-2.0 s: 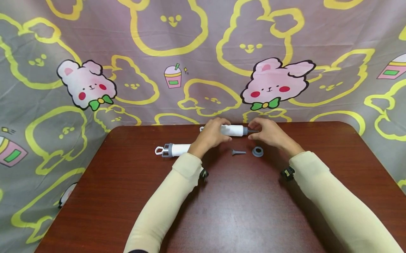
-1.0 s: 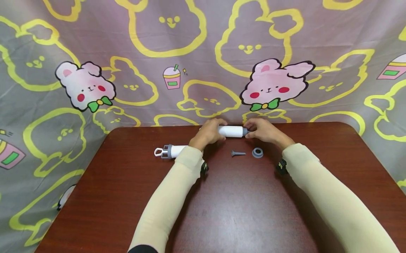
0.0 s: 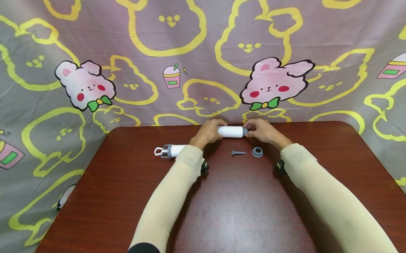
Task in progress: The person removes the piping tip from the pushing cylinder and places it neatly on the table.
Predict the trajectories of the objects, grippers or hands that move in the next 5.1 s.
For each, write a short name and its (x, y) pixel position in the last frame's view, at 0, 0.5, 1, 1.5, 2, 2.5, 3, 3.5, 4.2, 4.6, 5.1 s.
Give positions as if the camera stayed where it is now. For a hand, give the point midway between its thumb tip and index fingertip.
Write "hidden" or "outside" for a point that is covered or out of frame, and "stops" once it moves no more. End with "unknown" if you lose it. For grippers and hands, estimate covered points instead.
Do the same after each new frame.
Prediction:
white piping cylinder with plunger: (226, 131) (227, 130) (230, 132) (226, 133) (222, 139) (219, 143) (217, 143) stops
gray screw ring cap: (245, 131) (248, 130) (252, 132) (252, 134) (249, 138) (248, 142) (245, 142) stops
gray narrow piping tip: (251, 131) (254, 130) (260, 132) (261, 134) (258, 138) (257, 142) (255, 142) stops
left hand: (224, 132) (227, 131) (229, 133) (226, 134) (221, 140) (220, 144) (217, 144) stops
right hand: (244, 132) (247, 130) (251, 132) (249, 134) (247, 139) (245, 144) stops

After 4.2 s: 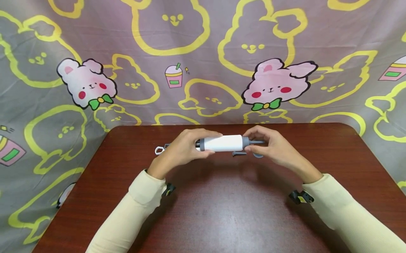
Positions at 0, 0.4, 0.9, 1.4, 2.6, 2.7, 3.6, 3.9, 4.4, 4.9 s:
white piping cylinder with plunger: (217, 143) (216, 145) (217, 143) (216, 142) (214, 145) (215, 145) (200, 149) (191, 156) (181, 164) (179, 167)
left hand: (217, 145) (218, 146) (218, 146) (217, 146) (216, 147) (216, 147) (201, 153) (191, 159) (183, 168) (180, 170)

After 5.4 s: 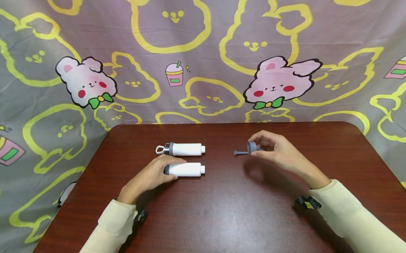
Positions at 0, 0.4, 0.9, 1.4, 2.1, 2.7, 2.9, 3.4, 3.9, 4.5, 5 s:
left hand: (180, 170) (180, 170) (180, 169) (180, 169) (180, 168) (199, 164) (210, 161) (233, 153) (245, 151) stops

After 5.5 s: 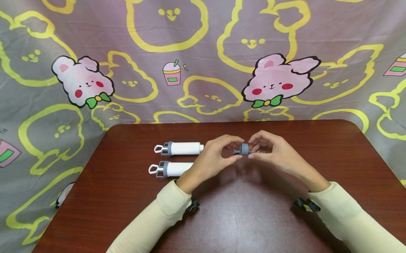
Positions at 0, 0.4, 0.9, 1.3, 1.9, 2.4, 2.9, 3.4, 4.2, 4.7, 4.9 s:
gray narrow piping tip: (251, 152) (251, 153) (250, 152) (250, 152) (249, 152) (250, 153) (249, 153) (248, 153) (239, 151) stops

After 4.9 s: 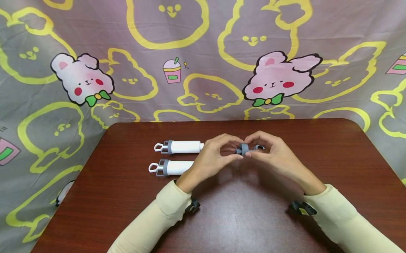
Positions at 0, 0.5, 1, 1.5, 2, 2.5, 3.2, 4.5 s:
gray screw ring cap: (245, 149) (247, 148) (252, 148) (255, 149) (257, 153) (261, 160) (262, 166) (263, 167)
gray narrow piping tip: (240, 150) (241, 150) (240, 151) (240, 151) (241, 158) (245, 165) (244, 168) (244, 169)
left hand: (243, 151) (242, 150) (239, 151) (238, 152) (239, 159) (241, 166) (241, 168) (239, 170)
right hand: (245, 149) (247, 148) (252, 148) (256, 150) (257, 153) (260, 159) (262, 166) (261, 168)

